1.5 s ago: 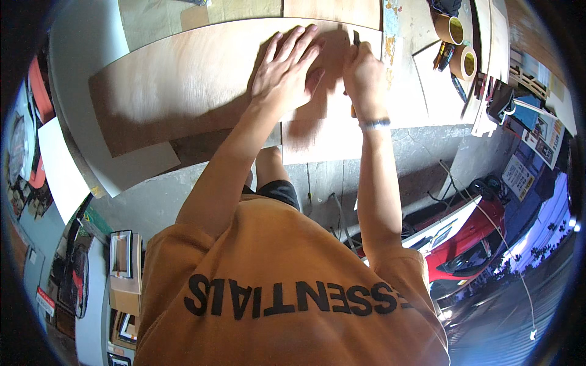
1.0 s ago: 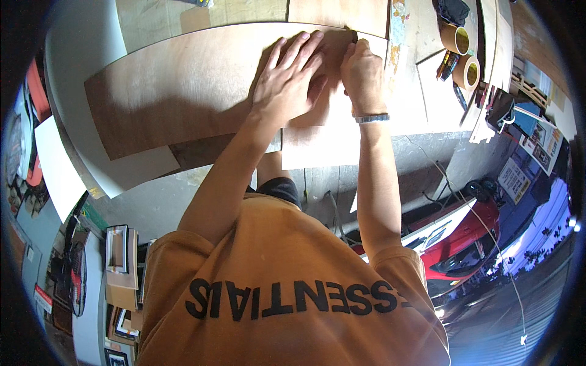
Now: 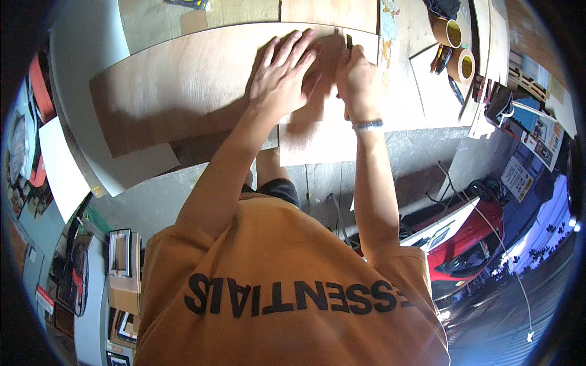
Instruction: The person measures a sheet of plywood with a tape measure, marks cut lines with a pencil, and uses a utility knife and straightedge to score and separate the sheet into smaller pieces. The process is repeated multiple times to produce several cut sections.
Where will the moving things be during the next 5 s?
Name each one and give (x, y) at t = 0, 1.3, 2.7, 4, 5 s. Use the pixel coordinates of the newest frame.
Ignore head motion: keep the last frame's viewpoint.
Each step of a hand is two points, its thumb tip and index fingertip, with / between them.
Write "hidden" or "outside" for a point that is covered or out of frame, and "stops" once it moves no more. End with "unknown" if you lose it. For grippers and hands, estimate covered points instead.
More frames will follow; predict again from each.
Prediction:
long plywood sheet: (233, 81) (229, 78) (226, 77) (186, 93) (186, 88)
small cut plywood piece: hidden hidden hidden (358, 78) (340, 77)
yellow and black utility knife: (348, 64) (354, 143) (336, 142) (303, 93) (371, 163)
left hand: (316, 74)/(313, 50) (316, 72)/(317, 42) (315, 67)/(314, 37) (68, 160)/(71, 175) (285, 71)/(281, 68)
right hand: (349, 53)/(351, 63) (349, 117)/(352, 125) (333, 138)/(336, 142) (290, 102)/(306, 79) (357, 158)/(366, 155)

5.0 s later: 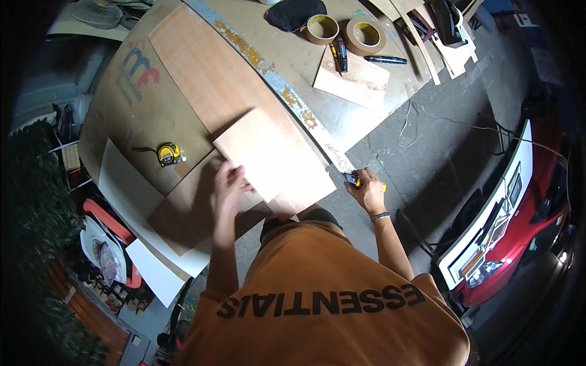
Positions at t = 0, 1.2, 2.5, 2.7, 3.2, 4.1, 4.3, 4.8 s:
long plywood sheet: (197, 206) (197, 206) (218, 191) (218, 190) (247, 169) (230, 180) stops
small cut plywood piece: (263, 154) (353, 86) stops
yellow and black utility knife: (359, 181) (397, 134) (405, 55) stops
long metal straightedge with chipped paint: (288, 96) (280, 99) (280, 99) (280, 99) (312, 96) (268, 110) stops
yellow and black tape measure: (168, 154) (168, 154) (168, 154) (168, 154) (168, 154) (199, 200) (210, 214) (182, 198)
yellow pencil: (334, 55) hidden (360, 62) (356, 165) (379, 163) (238, 206) (240, 201) (311, 107)
left hand: (244, 165)/(242, 164) (333, 109)/(326, 109) (209, 170)/(198, 167) (207, 170)/(196, 169) (246, 137)/(232, 137) (201, 202)/(188, 190) (228, 205)/(196, 209) (192, 188)/(171, 201)
right hand: (348, 184)/(356, 175) (389, 125)/(396, 130) (359, 74)/(359, 67) (347, 171)/(358, 161) (371, 165)/(381, 159) (225, 210)/(219, 192) (229, 212)/(226, 201) (307, 106)/(305, 98)

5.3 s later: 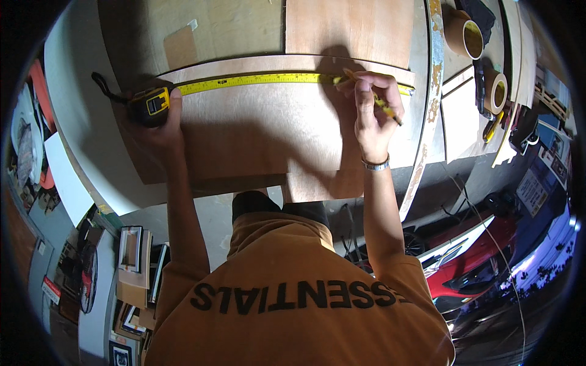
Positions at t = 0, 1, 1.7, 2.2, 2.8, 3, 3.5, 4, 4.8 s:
yellow and black tape measure: (150, 105) (149, 104) (150, 103) (149, 104) (161, 148) (161, 150) (161, 151) (160, 149) (127, 100)
yellow pencil: (375, 97) (376, 104) (380, 106) (426, 113) (366, 157) (362, 157) (360, 157) (359, 159) (409, 67)
left hand: (175, 91)/(136, 95) (180, 89)/(133, 95) (181, 90)/(134, 96) (177, 86)/(143, 88) (185, 133)/(145, 134) (184, 135)/(141, 136) (184, 136)/(139, 138) (185, 135)/(138, 138) (151, 90)/(127, 90)
right hand: (356, 83)/(361, 73) (363, 87)/(352, 87) (362, 88)/(351, 87) (420, 95)/(411, 81) (355, 145)/(346, 141) (349, 144)/(339, 142) (342, 142)/(334, 141) (339, 144)/(334, 143) (479, 88)/(482, 92)

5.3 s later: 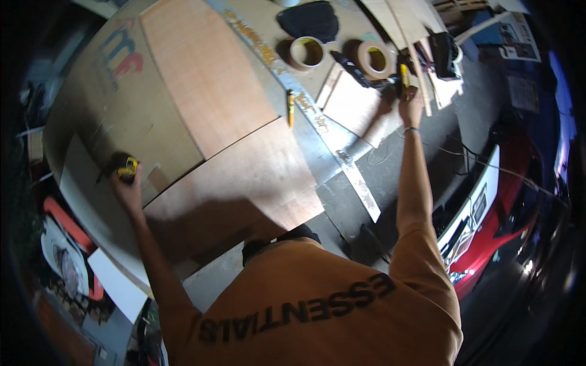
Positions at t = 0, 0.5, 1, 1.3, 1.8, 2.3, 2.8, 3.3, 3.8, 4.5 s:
long plywood sheet: (233, 188) (233, 191) (224, 190) (217, 189) (223, 184) (227, 183) stops
yellow and black utility knife: (405, 78) (400, 151) (376, 189) (320, 237) (287, 248) stops
long metal straightedge with chipped paint: (302, 96) (302, 96) (317, 99) (266, 140) (236, 163) (238, 169) stops
left hand: (138, 165)/(120, 166) (178, 187)/(168, 177) (181, 179)/(172, 180) (180, 173)/(170, 172) (255, 197)/(227, 154) (255, 197)/(225, 153) unknown
right hand: (405, 90)/(409, 87) (392, 147)/(396, 150) (371, 193)/(377, 187) (312, 236)/(322, 230) (285, 246)/(294, 240) (282, 248)/(293, 240) stops

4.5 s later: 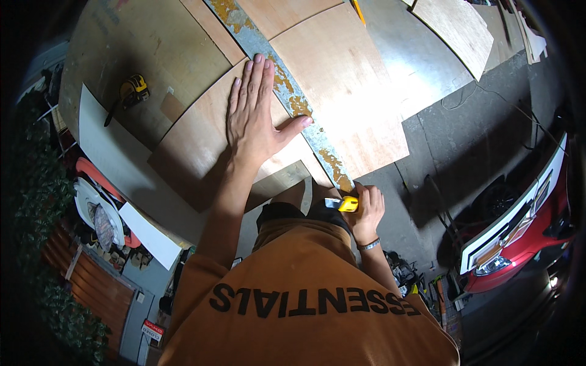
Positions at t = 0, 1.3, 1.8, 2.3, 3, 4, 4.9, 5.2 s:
long plywood sheet: (277, 105) (251, 125) (251, 125) (252, 125) (249, 128) (248, 126) (248, 124) (251, 120)
yellow and black utility knife: (346, 204) (302, 48) (298, 58) (355, 159) (298, 61) (295, 51) (369, 193) (410, 167)
long metal straightedge with chipped paint: (286, 87) (290, 51) (292, 52) (292, 55) (286, 56) (285, 61) (278, 68) (319, 42)
left hand: (309, 117)/(266, 59) (319, 118)/(281, 60) (322, 117)/(285, 61) (325, 120)/(285, 59) (320, 118)/(283, 59) (324, 120)/(284, 60) (307, 108)/(271, 64) (282, 105)/(263, 77)
right hand: (342, 202)/(357, 186) (297, 54)/(302, 42) (291, 59)/(293, 48) (358, 167)/(357, 147) (291, 59)/(292, 47) (289, 53)/(290, 38) (343, 198)/(367, 185) (395, 163)/(411, 162)

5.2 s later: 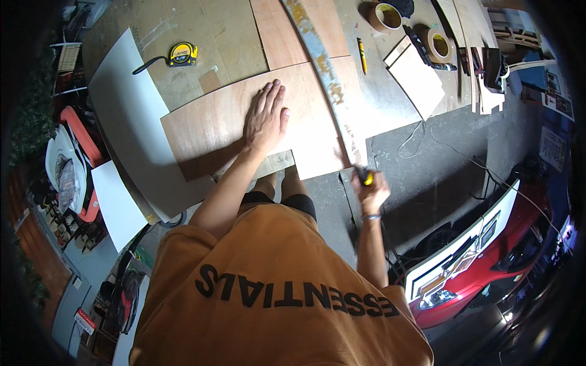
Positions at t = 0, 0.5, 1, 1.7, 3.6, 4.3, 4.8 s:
yellow and black utility knife: (366, 178) (403, 137) (338, 104) (313, 77) (314, 76) (325, 124) (332, 118)
long metal straightedge with chipped paint: (327, 75) (364, 65) stops
left hand: (287, 110)/(281, 87) (288, 111)/(283, 89) (294, 112)/(290, 86) (299, 108)/(292, 97) (297, 111)/(295, 96) (298, 103)/(294, 82) (299, 103)/(294, 83)
right hand: (354, 174)/(367, 174) (406, 132)/(402, 129) (335, 99)/(336, 85) (311, 80)/(318, 79) (313, 79)/(318, 82) (323, 123)/(328, 130) (324, 110)/(332, 115)

